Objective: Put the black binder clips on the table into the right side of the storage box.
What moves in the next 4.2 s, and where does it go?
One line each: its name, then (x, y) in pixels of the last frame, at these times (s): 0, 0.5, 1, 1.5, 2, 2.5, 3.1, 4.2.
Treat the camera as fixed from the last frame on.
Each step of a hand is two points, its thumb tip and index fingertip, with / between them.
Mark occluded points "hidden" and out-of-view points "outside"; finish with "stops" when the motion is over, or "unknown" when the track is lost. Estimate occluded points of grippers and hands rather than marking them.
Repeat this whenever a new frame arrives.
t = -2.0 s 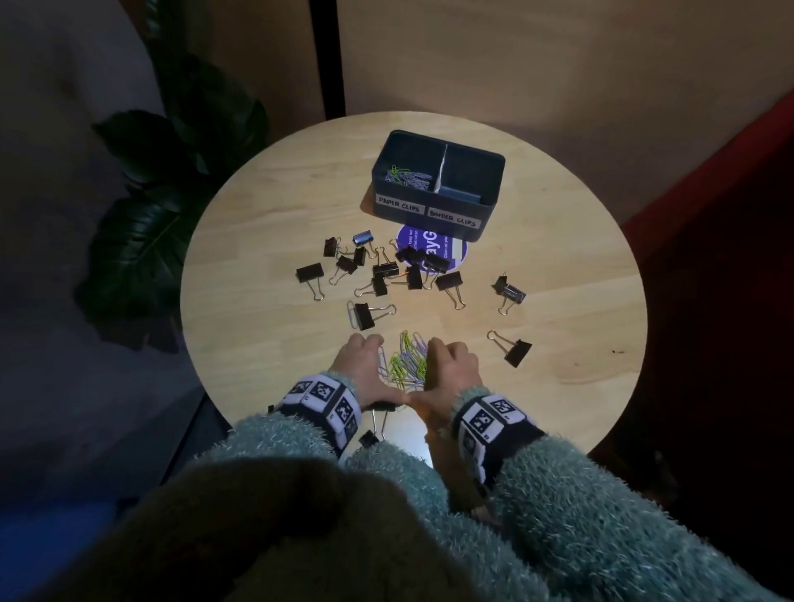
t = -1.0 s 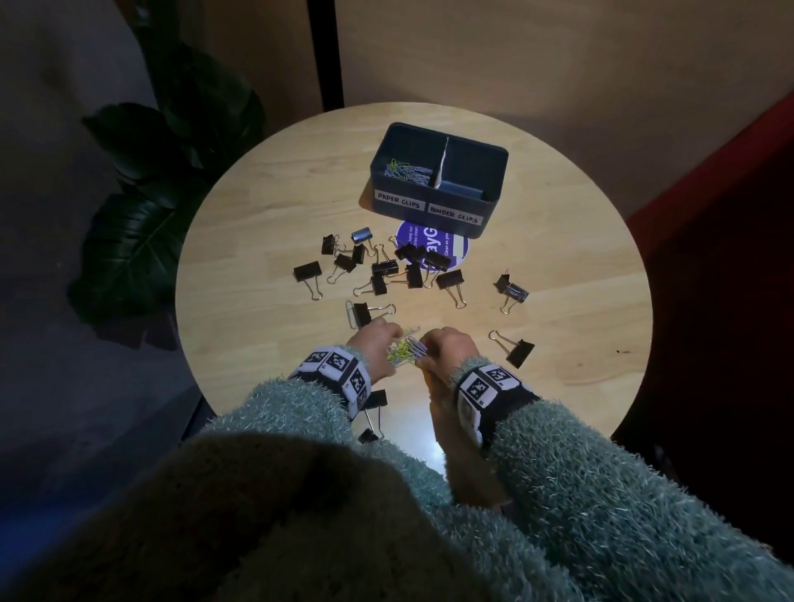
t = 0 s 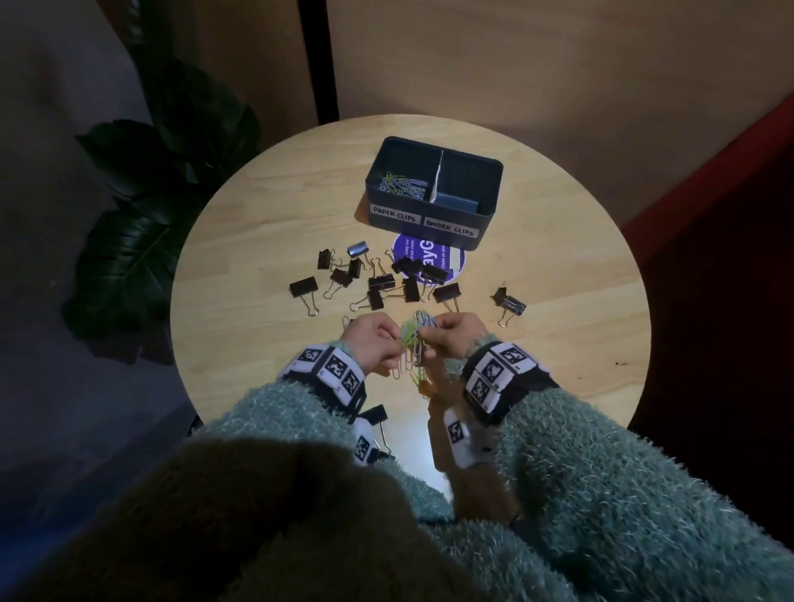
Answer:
bunch of colored paper clips: (417, 330) (408, 185) (407, 181) (400, 185) stops
small bunch of green and white paper clips: hidden (419, 379) (419, 379) (417, 375) (415, 370) (416, 367) (414, 379) (399, 367)
large black binder clip: (359, 333) (359, 333) (359, 333) (359, 333) (359, 333) (360, 353) stops
left hand: (400, 352)/(398, 342) (387, 208)/(383, 196) (387, 173)/(399, 162) (351, 311)/(359, 305) (345, 347)/(340, 349) (350, 345)/(353, 344) (375, 278)/(374, 282) (388, 296)/(386, 287)
right hand: (419, 330)/(422, 338) (426, 186)/(430, 193) (416, 164)/(415, 165) (406, 309)/(404, 308) (412, 381)/(422, 367) (421, 371)/(425, 365) (419, 383)/(422, 377) (404, 371)/(408, 359)

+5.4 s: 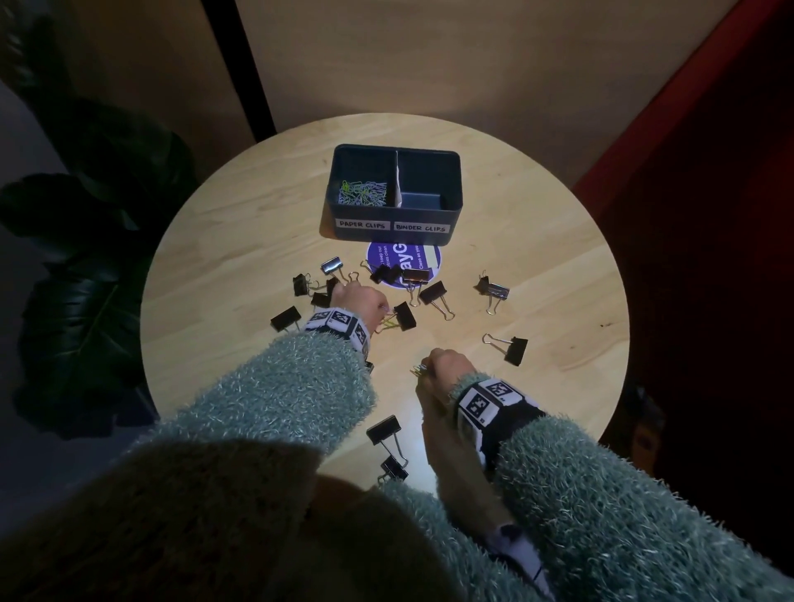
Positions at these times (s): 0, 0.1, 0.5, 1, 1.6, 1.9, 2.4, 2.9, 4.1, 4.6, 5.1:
small bunch of green and white paper clips: (421, 369) (421, 370) (421, 372) (445, 374) (428, 403) (420, 407) (412, 392) (410, 300) hidden hidden hidden
green paper clip: (387, 325) (389, 326) (391, 336) (394, 351) (398, 369) (391, 363) (369, 348) (360, 298) hidden hidden hidden
left hand: (386, 308)/(385, 307) (387, 314)/(383, 313) (380, 332)/(381, 315) (390, 319)/(385, 320) (396, 367)/(393, 364) (382, 365)/(381, 363) (364, 348)/(362, 350) (358, 296)/(353, 310) (323, 302)/(300, 263) (335, 313)/(328, 281) (335, 309)/(333, 289)
right hand: (425, 369)/(430, 361) (427, 372)/(430, 362) (425, 375)/(431, 363) (459, 382)/(446, 372) (425, 411)/(440, 390) (429, 413)/(426, 398) (425, 392)/(426, 390) (408, 301)/(410, 308) (360, 289)/(351, 254) (357, 313)/(352, 291) (368, 309)/(368, 296)

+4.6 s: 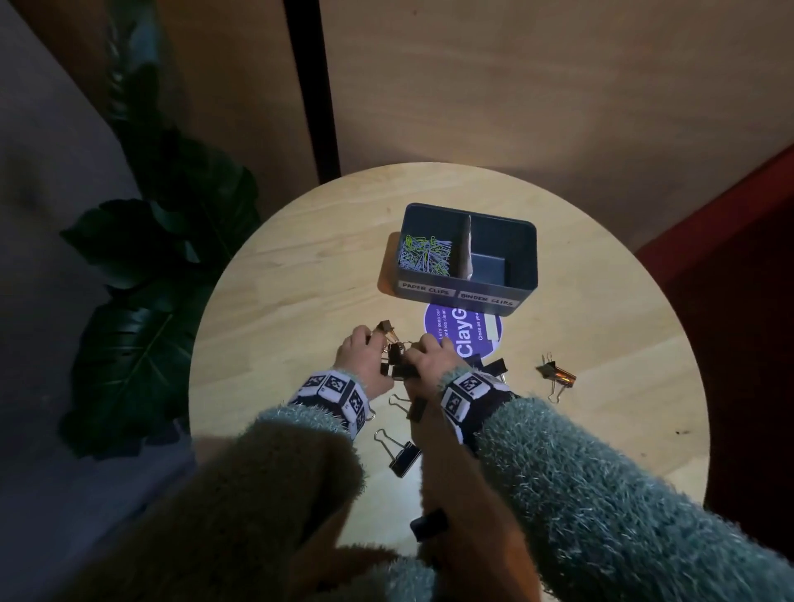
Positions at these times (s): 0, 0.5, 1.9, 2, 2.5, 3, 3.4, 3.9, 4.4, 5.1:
black binder clip: (403, 370) (426, 366) hidden hidden hidden hidden hidden hidden hidden hidden
black binder clip: (478, 414) (478, 414) (478, 414) (478, 414) (478, 414) (478, 414) (478, 414) (461, 419) (479, 417) (526, 271)
glossy black binder clip: (471, 361) hidden (454, 384) (454, 380) (485, 256) hidden hidden hidden hidden hidden
large black binder clip: (494, 369) hidden (474, 373) (478, 367) (525, 244) hidden hidden hidden hidden hidden
left hand: (386, 379)/(382, 342) (389, 378)/(388, 355) (446, 388)/(454, 373) (445, 383)/(452, 368) (490, 264)/(487, 238) (439, 279)/(439, 262) (391, 409)/(364, 346) (427, 433)/(408, 360) (414, 416)/(411, 389) (417, 413)/(412, 390)
right hand: (410, 383)/(405, 355) (424, 385)/(425, 368) (483, 381)/(469, 357) (481, 381)/(472, 354) (507, 254)/(530, 217) (558, 369)/(563, 356) (514, 420)/(525, 392) (455, 435)/(453, 401) (471, 438)/(465, 405) (513, 285)/(530, 247)

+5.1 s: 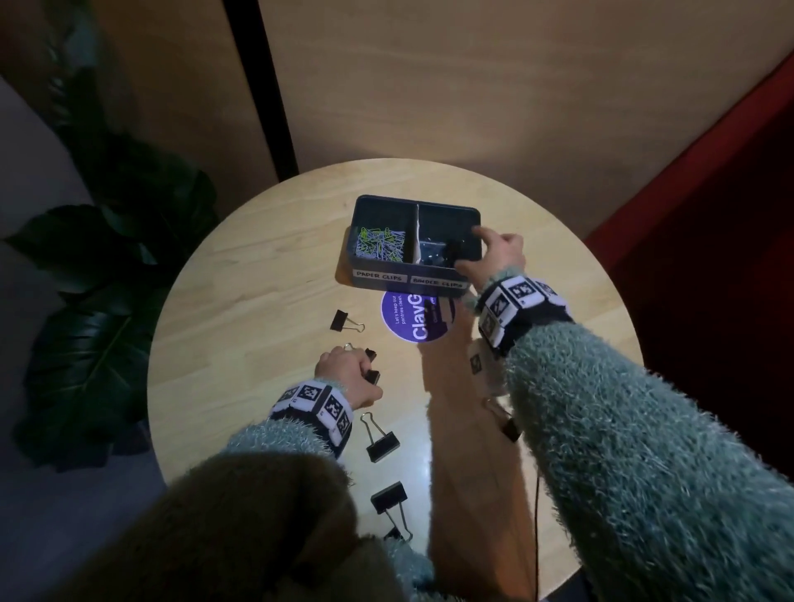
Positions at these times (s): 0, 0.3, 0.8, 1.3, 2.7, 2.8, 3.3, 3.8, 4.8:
shiny small binder clip: (339, 320) (341, 321) (345, 323) (349, 324) (438, 208) (450, 193) hidden hidden hidden
black binder clip: (372, 376) (427, 269) hidden hidden hidden hidden hidden hidden hidden
small black binder clip: (489, 342) (489, 342) (489, 342) (446, 346) hidden hidden hidden hidden hidden
large black binder clip: (510, 429) (493, 412) (467, 384) (443, 359) hidden hidden hidden hidden hidden
large black binder clip: (382, 447) (382, 447) (382, 447) (382, 447) (382, 447) (382, 447) (383, 455) (387, 483) (432, 475)
large black binder clip: (388, 498) (388, 498) (388, 498) (388, 498) (388, 498) (388, 498) (388, 498) (395, 486) (426, 469)
black binder clip: (393, 536) (393, 536) (393, 536) (393, 536) (393, 536) (393, 536) (393, 536) (393, 536) (393, 465)
black binder clip: (295, 566) (295, 566) (295, 566) (295, 566) (295, 566) (295, 566) (295, 566) (295, 566) (384, 486)
left hand: (374, 393)/(369, 372) (433, 288)/(425, 268) (419, 233)/(414, 212) (381, 373)/(368, 330) (436, 232)/(447, 207) (447, 222)/(461, 197) (362, 455)/(356, 432) (323, 576)/(349, 525) (368, 495)/(396, 433)
right hand: (455, 265)/(471, 229) (484, 401)/(496, 371) (488, 394)/(495, 351) (439, 374)/(443, 357) (458, 341)/(464, 313) (456, 344)/(462, 315) (385, 432)/(371, 402) (381, 479)/(378, 455) (430, 459)/(419, 442)

